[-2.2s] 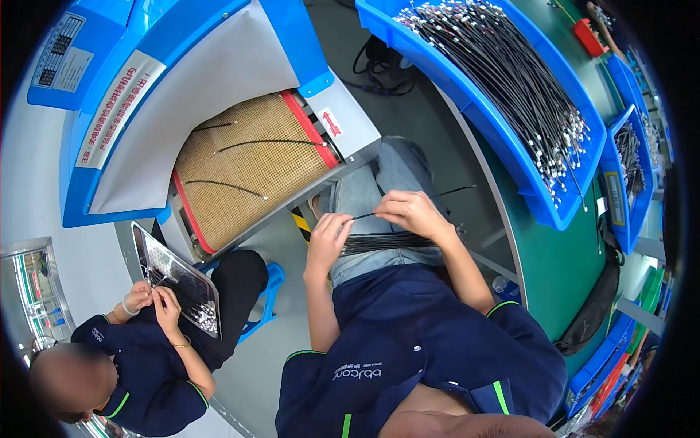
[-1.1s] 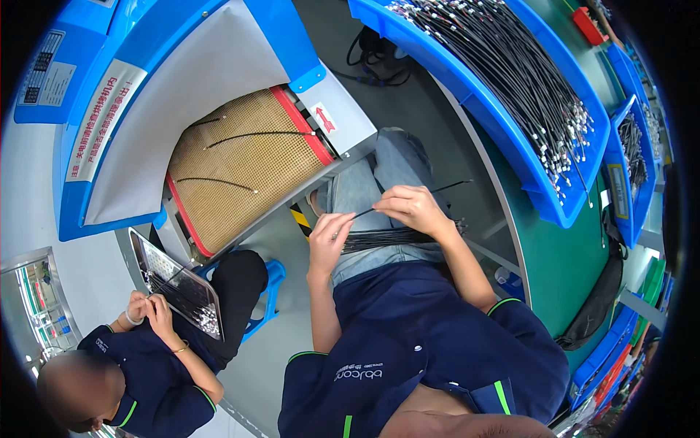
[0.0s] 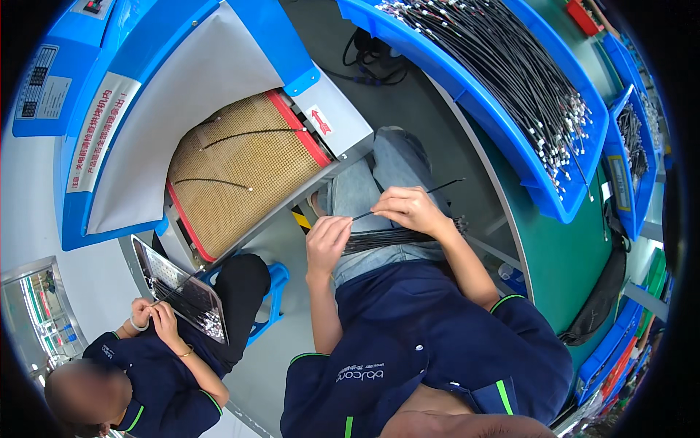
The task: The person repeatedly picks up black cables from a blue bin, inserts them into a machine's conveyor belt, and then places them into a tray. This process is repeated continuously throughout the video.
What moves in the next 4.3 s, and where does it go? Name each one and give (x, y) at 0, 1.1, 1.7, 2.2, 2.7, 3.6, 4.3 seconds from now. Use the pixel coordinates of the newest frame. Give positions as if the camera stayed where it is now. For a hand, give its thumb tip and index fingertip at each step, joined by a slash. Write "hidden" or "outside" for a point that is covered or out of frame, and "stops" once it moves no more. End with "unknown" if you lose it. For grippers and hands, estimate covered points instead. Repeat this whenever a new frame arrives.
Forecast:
black cable with white connectors: (398, 201) (374, 202) (360, 204) (360, 208) (358, 210) (266, 159) (258, 143)
left hand: (347, 224)/(347, 221) (308, 234)/(305, 231) (291, 240)/(288, 238) (289, 241)/(286, 239) unknown
right hand: (380, 215)/(376, 209) (409, 197)/(412, 190) (418, 189)/(417, 182) (419, 195)/(421, 191) (419, 199)/(420, 194) (343, 169)/(346, 163) (350, 185)/(351, 176)

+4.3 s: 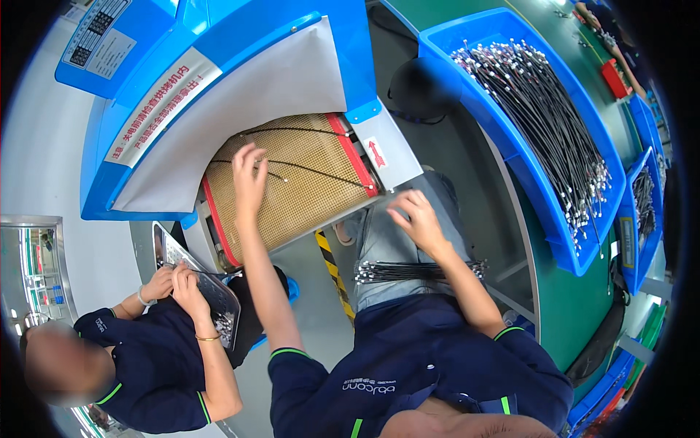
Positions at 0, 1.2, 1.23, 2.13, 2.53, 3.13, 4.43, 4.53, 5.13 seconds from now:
black cable with white connectors: hidden (444, 246) (445, 246) (446, 247) (447, 245) (418, 235) (400, 239) (393, 234) (308, 176)
left hand: (267, 163)/(264, 153) (379, 259)/(379, 253) (382, 259)/(382, 254) (392, 259)/(392, 254) (391, 258)/(390, 254) (338, 256)/(335, 253) (317, 251)/(315, 247) (310, 242)/(308, 238) (257, 176)/(254, 173)
right hand: (390, 218)/(392, 209) (421, 254)/(418, 247) (417, 254)/(415, 248) (407, 260)/(408, 254) (413, 255)/(413, 249) (454, 232)/(453, 225) (449, 241)/(452, 236) (443, 237)/(447, 232) (368, 197)/(371, 191)

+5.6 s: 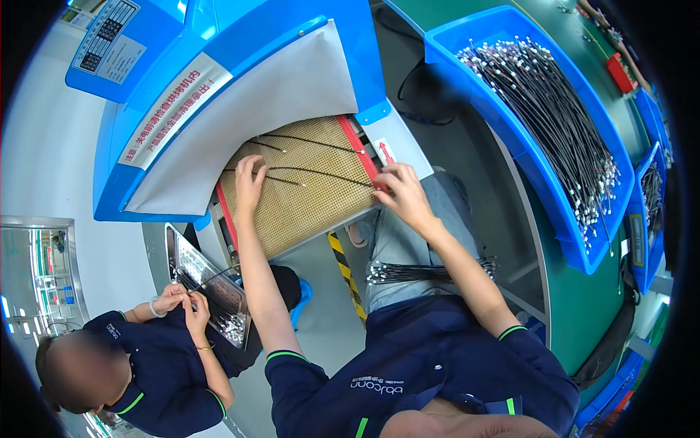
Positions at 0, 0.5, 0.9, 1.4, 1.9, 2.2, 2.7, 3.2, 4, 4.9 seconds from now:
black cable with white connectors: (318, 172) (351, 161) stops
black cable with white connectors: hidden hidden (434, 261) (443, 249) (445, 249) (446, 249) (445, 249) (446, 246) (416, 237) (387, 237)
left hand: (264, 167)/(260, 159) (363, 245)/(364, 237) (380, 260)/(381, 249) (383, 253)/(379, 245) (391, 257)/(391, 252) (393, 257)/(393, 252) (391, 258)/(389, 252) (390, 256)/(391, 252) (403, 239)/(402, 231) (367, 241)/(368, 234)
right hand: (381, 193)/(382, 182) (432, 270)/(433, 263) (436, 262)/(436, 260) (442, 251)/(442, 249) (441, 254)/(439, 248) (443, 255)/(440, 248) (443, 254)/(441, 249) (442, 253)/(439, 248) (433, 242)/(434, 237) (445, 240)/(443, 232)

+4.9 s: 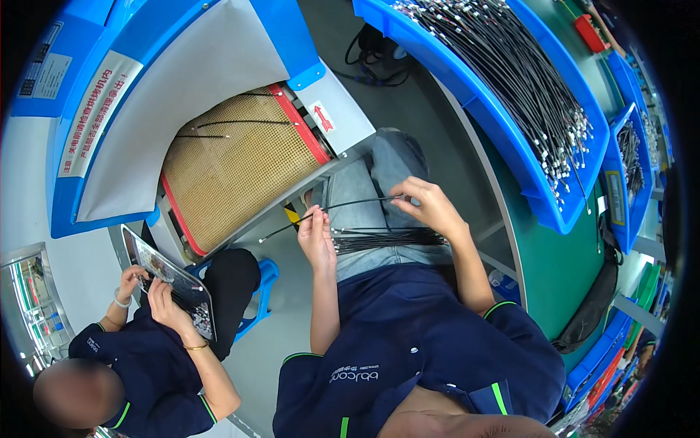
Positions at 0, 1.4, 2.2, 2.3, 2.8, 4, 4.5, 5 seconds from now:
black cable with white connectors: (334, 206) (332, 210) (318, 203) (306, 195) (255, 155) (253, 139) (244, 131) (244, 131)
black cable with white connectors: hidden hidden hidden hidden hidden hidden (390, 228) (404, 217)
left hand: (314, 212)/(314, 205) (314, 215)/(313, 208) (302, 208)/(301, 201) (290, 200)/(289, 194) (245, 157)/(246, 154) (231, 142)/(234, 141) (308, 200)/(310, 192) (336, 231)/(336, 221)
right hand: (396, 203)/(394, 195) (394, 205)/(398, 198) (398, 203)/(399, 191) (400, 203)/(402, 192) (403, 205)/(403, 194) (394, 229)/(394, 221) (391, 231)/(393, 226) (395, 221)/(394, 216)

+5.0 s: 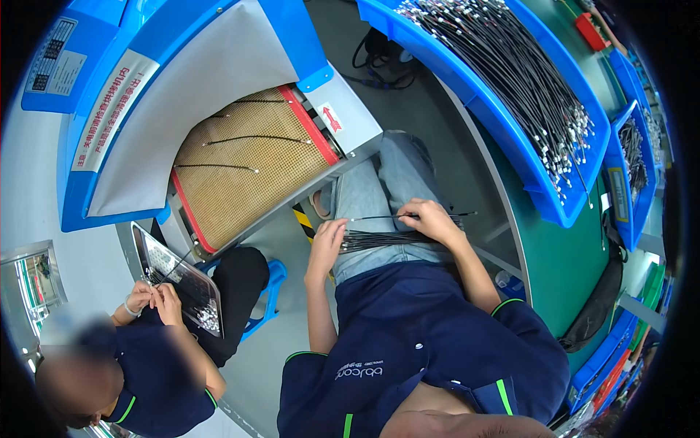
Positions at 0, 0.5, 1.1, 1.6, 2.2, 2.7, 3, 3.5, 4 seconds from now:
black cable with white connectors: (411, 216) (404, 212) (397, 195) (400, 190) (401, 186) (399, 191) (384, 182) (365, 187) (334, 186)
left hand: (344, 230)/(344, 220) (338, 229)/(338, 223) (337, 228)/(334, 221) (352, 216)/(347, 207) (343, 211)/(342, 203) (337, 208)/(335, 201) (323, 203)/(319, 196) (340, 191)/(339, 181) (302, 200)/(303, 191)
right hand: (402, 220)/(402, 216) (416, 216)/(410, 206) (403, 202)/(399, 193) (367, 208)/(364, 201) (364, 204)/(361, 196) (371, 200)/(373, 192) (403, 186)/(403, 181) (377, 189)/(377, 183) (395, 176)/(393, 168)

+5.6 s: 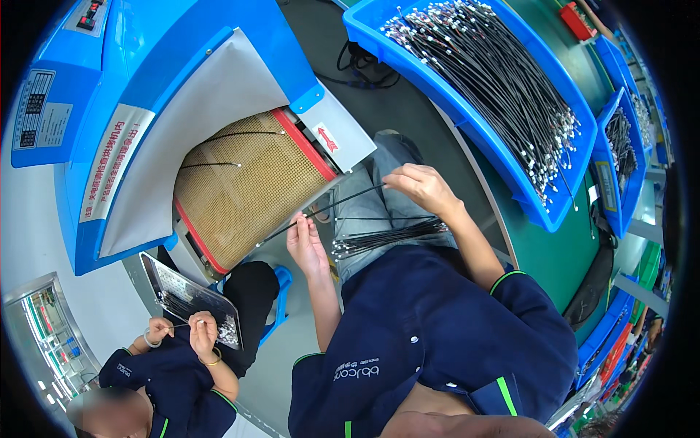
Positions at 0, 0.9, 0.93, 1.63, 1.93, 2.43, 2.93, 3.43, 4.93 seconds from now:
black cable with white connectors: (328, 207) (329, 209) (329, 209) (331, 209) (331, 209) (334, 204) (348, 204) (330, 195) (267, 166)
left hand: (299, 221)/(298, 213) (300, 221)/(300, 213) (300, 220)/(300, 213) (299, 220)/(299, 211) (300, 218)/(300, 209) (307, 212)/(306, 204) (328, 205)/(329, 197) (353, 210)/(353, 202) (365, 223)/(363, 219)
right hand: (392, 189)/(389, 180) (395, 190)/(397, 185) (395, 190)/(397, 185) (400, 192)/(404, 189) (403, 193)/(406, 189) (415, 178)/(409, 169) (380, 206)/(385, 197) (355, 196)/(359, 190) (389, 223)/(386, 216)

